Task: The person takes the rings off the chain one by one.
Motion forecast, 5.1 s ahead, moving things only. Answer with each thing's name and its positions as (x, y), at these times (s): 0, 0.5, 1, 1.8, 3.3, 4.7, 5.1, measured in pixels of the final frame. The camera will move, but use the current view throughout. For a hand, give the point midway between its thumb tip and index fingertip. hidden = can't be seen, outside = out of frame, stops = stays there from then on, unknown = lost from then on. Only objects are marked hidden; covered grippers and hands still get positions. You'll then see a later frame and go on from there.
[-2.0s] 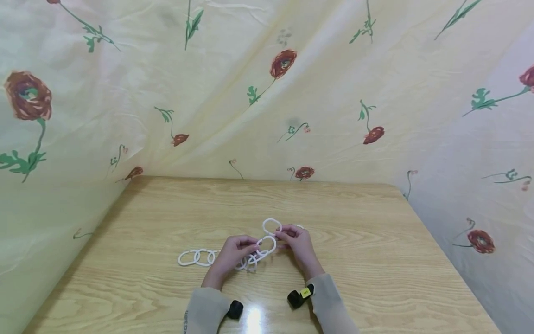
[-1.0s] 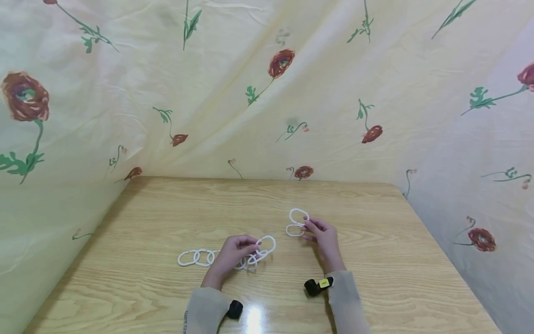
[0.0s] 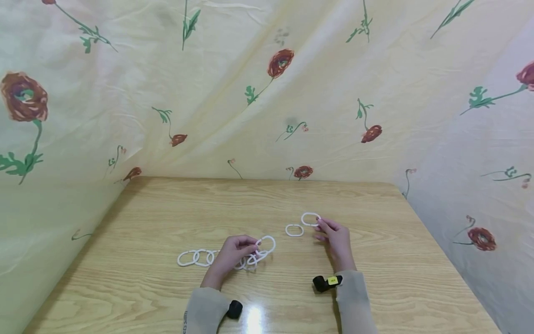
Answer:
white plastic ring: (311, 219) (312, 223) (311, 227) (310, 227) (307, 230) stops
right hand: (326, 220) (326, 223) (326, 226) (325, 227) (322, 230) (282, 246) (280, 249)

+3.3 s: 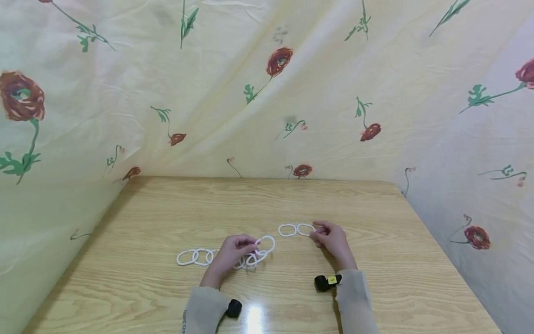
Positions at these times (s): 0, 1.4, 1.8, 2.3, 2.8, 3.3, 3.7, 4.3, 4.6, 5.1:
white plastic ring: (264, 245) (265, 244) (265, 244) (265, 244) (265, 245) (266, 242) (268, 238) (270, 234) stops
right hand: (321, 229) (281, 245) (279, 248) (277, 250) (277, 253) (280, 249) (281, 244) (283, 241) (285, 240) (286, 236)

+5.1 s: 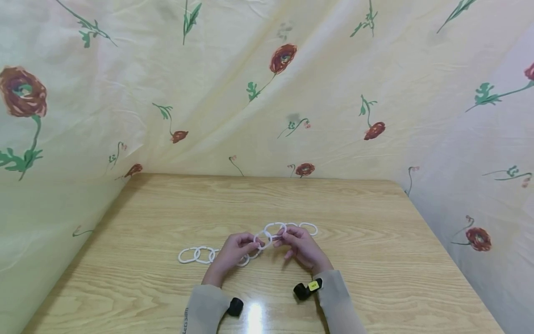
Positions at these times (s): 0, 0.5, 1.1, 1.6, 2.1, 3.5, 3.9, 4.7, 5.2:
white plastic ring: (275, 230) (276, 230) (275, 234) (273, 239) (271, 241) stops
right hand: (288, 235) (289, 232) (287, 233) (282, 236) (281, 238) stops

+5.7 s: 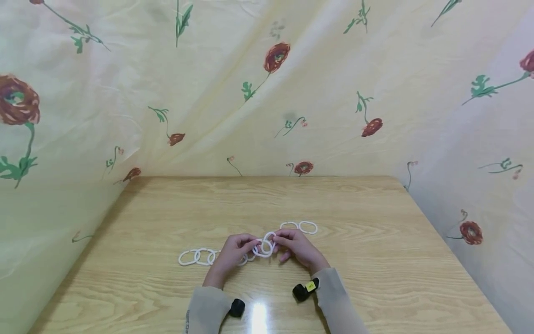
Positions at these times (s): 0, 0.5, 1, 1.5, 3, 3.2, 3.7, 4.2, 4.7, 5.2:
white plastic ring: (269, 242) (269, 243) (269, 244) (269, 243) (283, 230) (285, 228) (294, 224) (301, 222) (306, 220) (315, 217)
right hand: (279, 240) (280, 241) (279, 242) (281, 241) (295, 228) (298, 227) (306, 223) (312, 221) (318, 220) (327, 216)

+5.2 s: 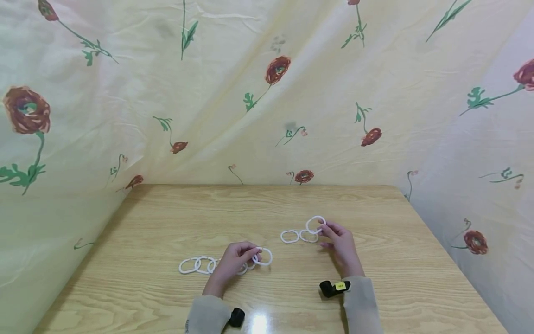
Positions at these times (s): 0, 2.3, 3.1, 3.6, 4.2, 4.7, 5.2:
white plastic ring: (315, 225) (327, 233) stops
right hand: (328, 224) (339, 232) (339, 232) (340, 232) (339, 228) (330, 228) (309, 238)

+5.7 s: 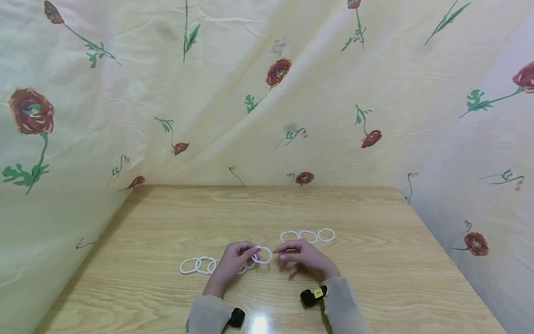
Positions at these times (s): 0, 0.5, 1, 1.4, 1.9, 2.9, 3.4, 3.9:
right hand: (286, 255) (280, 257) (275, 259) (278, 254) (280, 251) (284, 247) (285, 244) (285, 242)

